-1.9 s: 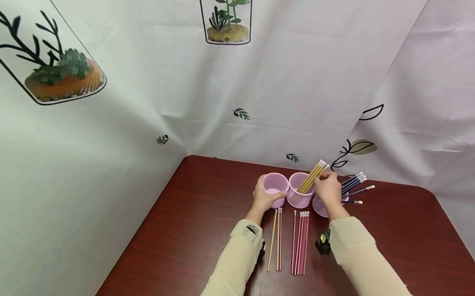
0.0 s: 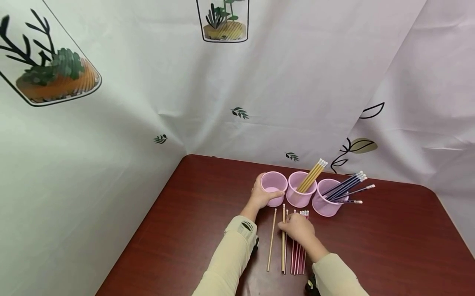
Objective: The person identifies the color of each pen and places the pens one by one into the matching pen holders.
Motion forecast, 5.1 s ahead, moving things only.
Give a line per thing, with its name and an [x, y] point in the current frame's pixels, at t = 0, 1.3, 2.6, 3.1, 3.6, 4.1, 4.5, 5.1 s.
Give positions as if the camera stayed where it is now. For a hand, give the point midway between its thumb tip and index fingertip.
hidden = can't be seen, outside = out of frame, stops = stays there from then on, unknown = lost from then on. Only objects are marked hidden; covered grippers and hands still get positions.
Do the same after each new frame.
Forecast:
yellow pencil: [284, 238] [307, 195] [317, 174] [316, 179] [316, 178] hidden hidden hidden
right hand: [283, 230] [307, 186] [325, 167] [323, 175] [322, 172] [285, 210] [273, 229] [276, 232]

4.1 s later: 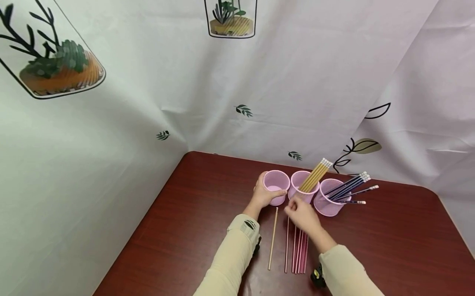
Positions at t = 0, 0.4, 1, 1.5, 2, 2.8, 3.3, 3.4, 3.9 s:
yellow pencil: [273, 238] [273, 238] [279, 239] [279, 238] [285, 236] [302, 202] [314, 172] [317, 167] [321, 172]
right hand: [288, 210] [275, 228] [278, 231] [278, 228] [284, 225] [303, 194] [317, 165] [320, 161] [326, 170]

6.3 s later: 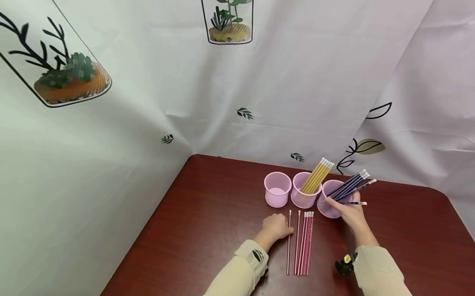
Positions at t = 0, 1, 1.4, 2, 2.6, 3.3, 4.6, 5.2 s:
pink pencil: [289, 242] [288, 224] [285, 204] [269, 174] [267, 180] [267, 185] [263, 186] [263, 186]
left hand: [287, 234] [285, 213] [281, 195] [267, 169] [258, 174] [258, 181] [295, 231] [295, 233]

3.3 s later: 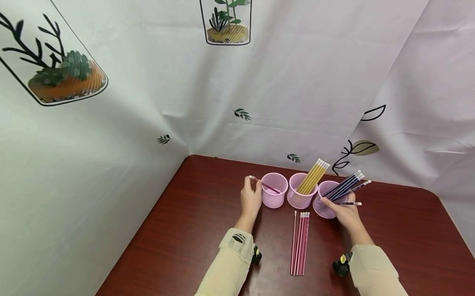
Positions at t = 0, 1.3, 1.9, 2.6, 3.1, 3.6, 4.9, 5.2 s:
pink pencil: [293, 243] [293, 243] [292, 243] [291, 233] [289, 211] [284, 185] [268, 190] [268, 190]
left hand: [255, 182] [292, 231] [291, 233] [290, 222] [288, 201] [278, 179] [262, 189] [262, 190]

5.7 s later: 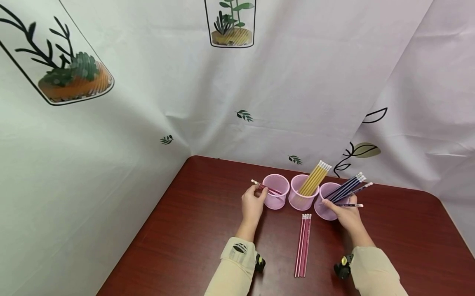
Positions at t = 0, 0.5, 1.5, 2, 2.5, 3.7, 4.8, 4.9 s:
pink pencil: [299, 245] [299, 245] [299, 245] [299, 245] [294, 246] [292, 220] [280, 183] [277, 181]
left hand: [262, 190] [262, 194] [295, 235] [296, 238] [295, 237] [291, 207] [272, 174] [269, 173]

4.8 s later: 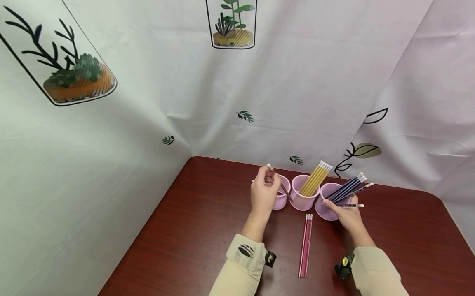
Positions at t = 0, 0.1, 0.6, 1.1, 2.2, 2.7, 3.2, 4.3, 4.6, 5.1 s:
pink pencil: [281, 183] [278, 181] [273, 185] [271, 188] hidden hidden hidden hidden hidden hidden
pink pencil: [303, 246] [303, 246] [303, 246] [303, 246] [303, 246] [303, 246] [301, 245] [302, 236] [303, 228] [299, 209]
left hand: [273, 174] [270, 173] [266, 179] [263, 185] [258, 195] [299, 231] [300, 238] [304, 233] [304, 224] [298, 206]

